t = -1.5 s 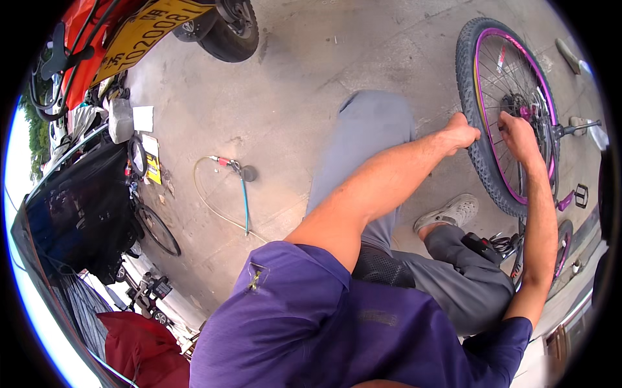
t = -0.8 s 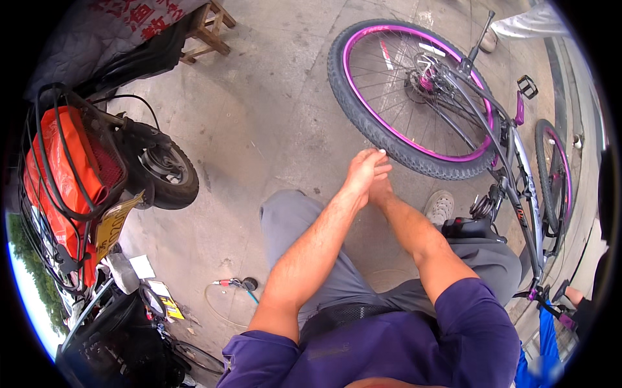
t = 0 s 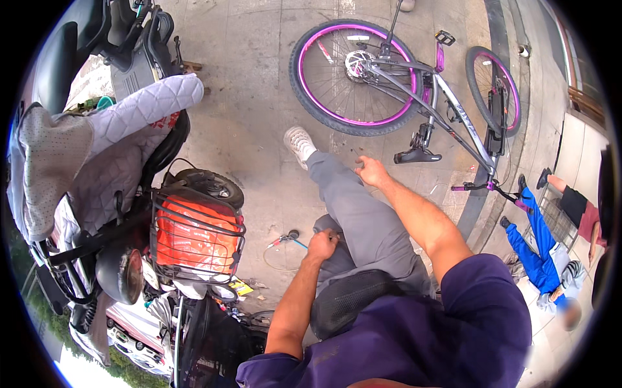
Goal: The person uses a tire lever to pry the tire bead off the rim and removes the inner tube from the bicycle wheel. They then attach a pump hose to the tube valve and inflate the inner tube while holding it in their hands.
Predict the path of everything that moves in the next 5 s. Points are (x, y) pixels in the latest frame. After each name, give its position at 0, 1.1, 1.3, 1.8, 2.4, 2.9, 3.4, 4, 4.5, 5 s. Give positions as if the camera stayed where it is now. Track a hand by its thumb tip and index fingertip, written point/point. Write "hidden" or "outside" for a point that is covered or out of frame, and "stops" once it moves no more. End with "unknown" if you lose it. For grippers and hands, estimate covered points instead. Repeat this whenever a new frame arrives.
tire lever with teal handle: hidden outside outside outside outside hidden hidden (440, 236) (428, 197) (444, 196)
tire lever with black and teal handle: hidden outside outside outside outside hidden hidden (451, 238) (435, 195) (404, 166)

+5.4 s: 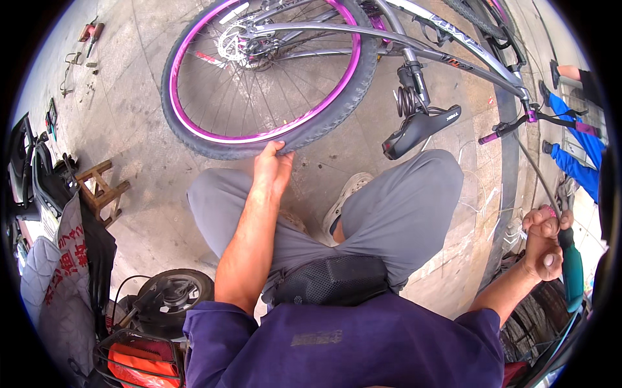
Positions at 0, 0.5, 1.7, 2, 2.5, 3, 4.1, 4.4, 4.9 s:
tire lever with teal handle: (554, 204) (383, 165) (234, 81) (266, 69) (261, 68) stops
tire lever with black and teal handle: (409, 158) (409, 158) (409, 158) (409, 158) (409, 158) (459, 140) (371, 160) (382, 88) (275, 65)
left hand: (280, 142)/(280, 133) (276, 150)/(279, 142) (277, 155)/(279, 146) (275, 153)/(282, 148) (299, 125)/(307, 123) (329, 112)/(338, 111) (321, 127)/(319, 118) (319, 129)/(316, 119) (320, 141)/(326, 142)
right hand: (554, 248)/(555, 207) (394, 176)/(387, 167) (205, 83)/(215, 88) (251, 73)/(258, 79) (485, 134)/(486, 130) (449, 146)/(449, 144) (372, 164)/(371, 155) (361, 120)/(359, 111) (301, 105)/(299, 95)

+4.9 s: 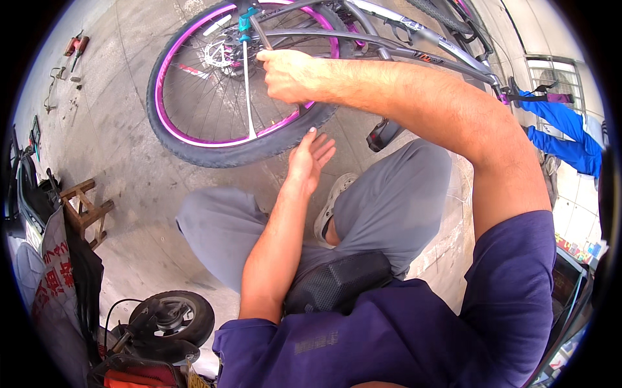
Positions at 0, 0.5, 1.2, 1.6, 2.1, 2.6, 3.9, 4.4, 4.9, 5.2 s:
bicycle rear wheel with purple rim and black tire: (243, 80) (250, 77) (237, 82) (232, 83) (232, 84) (231, 84) (220, 85) (220, 84) (214, 84) (219, 79)
tire lever with black and teal handle: (272, 53) (293, 52) (322, 57) (306, 151) (328, 184) (341, 181) (327, 185) (352, 129) (318, 49) (343, 172)
left hand: (314, 131)/(318, 134) (215, 150)/(197, 163) (200, 156)/(207, 156) (229, 153)/(238, 147) (255, 150)/(259, 144) (262, 150)/(263, 142) (252, 149)/(257, 145) (263, 146)/(265, 139) (225, 152)/(235, 145) (233, 149)/(240, 142)
right hand: (295, 94)/(292, 85) (304, 115)/(303, 92) (287, 119)/(296, 99) (265, 165)/(268, 152) (289, 169)/(292, 163) (288, 163)/(294, 159) (281, 171)/(291, 166) (280, 146)/(284, 138) (259, 111)/(260, 105) (285, 164)/(286, 154)

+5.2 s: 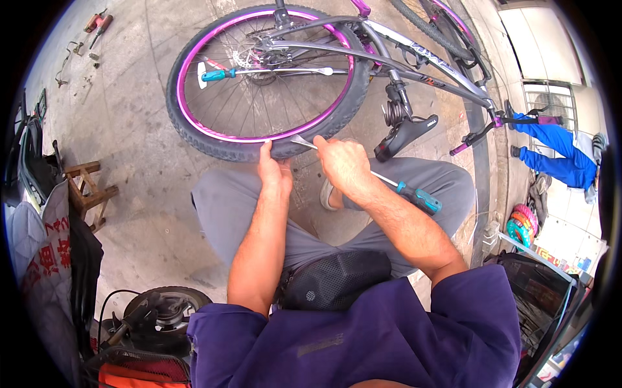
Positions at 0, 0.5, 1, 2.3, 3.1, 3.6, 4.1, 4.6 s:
bicycle rear wheel with purple rim and black tire: (267, 81) (262, 88) (275, 81) (264, 72) (319, 76) (306, 74) (279, 85) (280, 83)
tire lever with teal handle: (267, 71) (267, 71) (267, 71) (217, 107) (411, 171) hidden hidden hidden
tire lever with black and teal handle: (367, 172) (365, 151) (432, 70) hidden hidden hidden hidden hidden
left hand: (271, 145)/(275, 140) (281, 152)/(280, 144) (314, 159)/(309, 154) (310, 136)/(300, 116) (314, 145)/(304, 128) (312, 135)/(305, 115) (214, 143)/(223, 143) (200, 149)/(207, 159)
right hand: (324, 159)/(326, 151) (308, 151)/(309, 142) (390, 91)/(395, 86) (200, 112)/(194, 103) (415, 162)/(421, 162) (331, 131)/(317, 115) (242, 152)/(245, 137) (241, 143)/(253, 140)

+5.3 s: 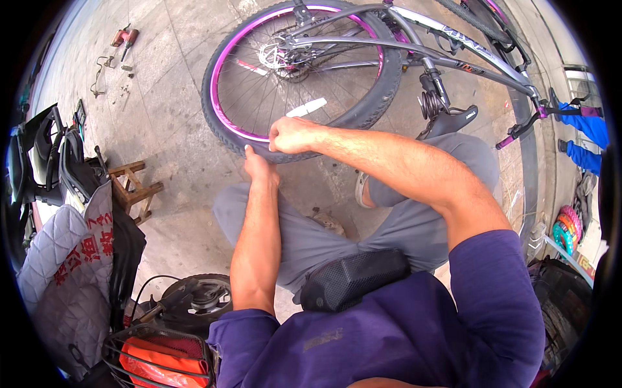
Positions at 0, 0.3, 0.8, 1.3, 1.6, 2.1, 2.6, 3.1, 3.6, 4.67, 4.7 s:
bicycle rear wheel with purple rim and black tire: (299, 78) (299, 76) (298, 80) (297, 80) (296, 78) (291, 79) (277, 83) (277, 85) (285, 78) (312, 67) (308, 67)
black inner tube: hidden hidden hidden hidden hidden hidden hidden hidden (320, 105) (373, 57) (371, 56)
left hand: (247, 145)/(259, 141) (255, 150)/(268, 142) (232, 152)/(249, 143) (254, 147)/(266, 147) (273, 154)/(288, 150) (274, 168)/(266, 136) (279, 163)/(264, 155) (290, 169)/(274, 158) (297, 159)/(281, 153) (366, 137)/(354, 119) (363, 135)/(351, 113)
right hand: (273, 148)/(276, 142) (230, 148)/(231, 141) (267, 149)/(271, 138) (299, 140)/(312, 128) (257, 149)/(262, 142) (282, 166)/(275, 151) (327, 129)/(337, 125) (344, 140)/(356, 140) (315, 96)/(318, 89) (364, 93)/(356, 87) (368, 92)/(360, 85)

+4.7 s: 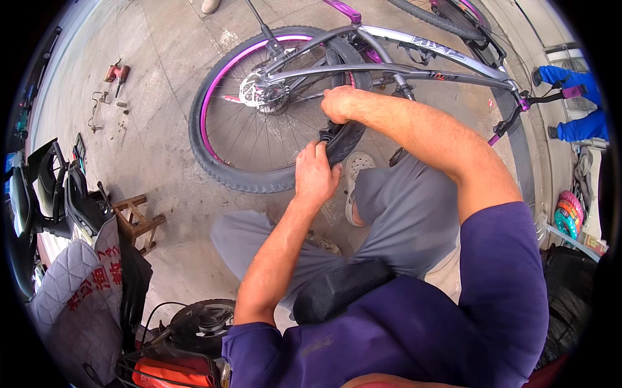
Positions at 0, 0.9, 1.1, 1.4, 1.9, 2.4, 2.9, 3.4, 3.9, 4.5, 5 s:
bicycle rear wheel with purple rim and black tire: (278, 109) (275, 118) (275, 118) (273, 118) (276, 118) (274, 121) (276, 123) (272, 124) (272, 127) (280, 119) (283, 120)
black inner tube: (336, 87) (340, 95) (337, 100) (283, 145) (322, 119) stops
left hand: (335, 165)/(321, 146) (288, 191)/(277, 179) (288, 192)/(279, 182) (291, 196)/(289, 179) (258, 187)/(258, 177) (266, 189)/(269, 177) (273, 191)/(271, 181) (276, 193)/(274, 182) (288, 209)/(277, 193) (297, 211)/(284, 187) (301, 208)/(290, 184)
right hand: (339, 121)/(331, 115) (322, 162)/(332, 162) (305, 157)/(308, 153) (275, 130)/(273, 120) (289, 199)/(287, 187) (293, 201)/(287, 195) (294, 200)/(288, 195) (287, 205)/(283, 199) (288, 183)/(279, 175) (293, 183)/(283, 175) (295, 185)/(287, 175)

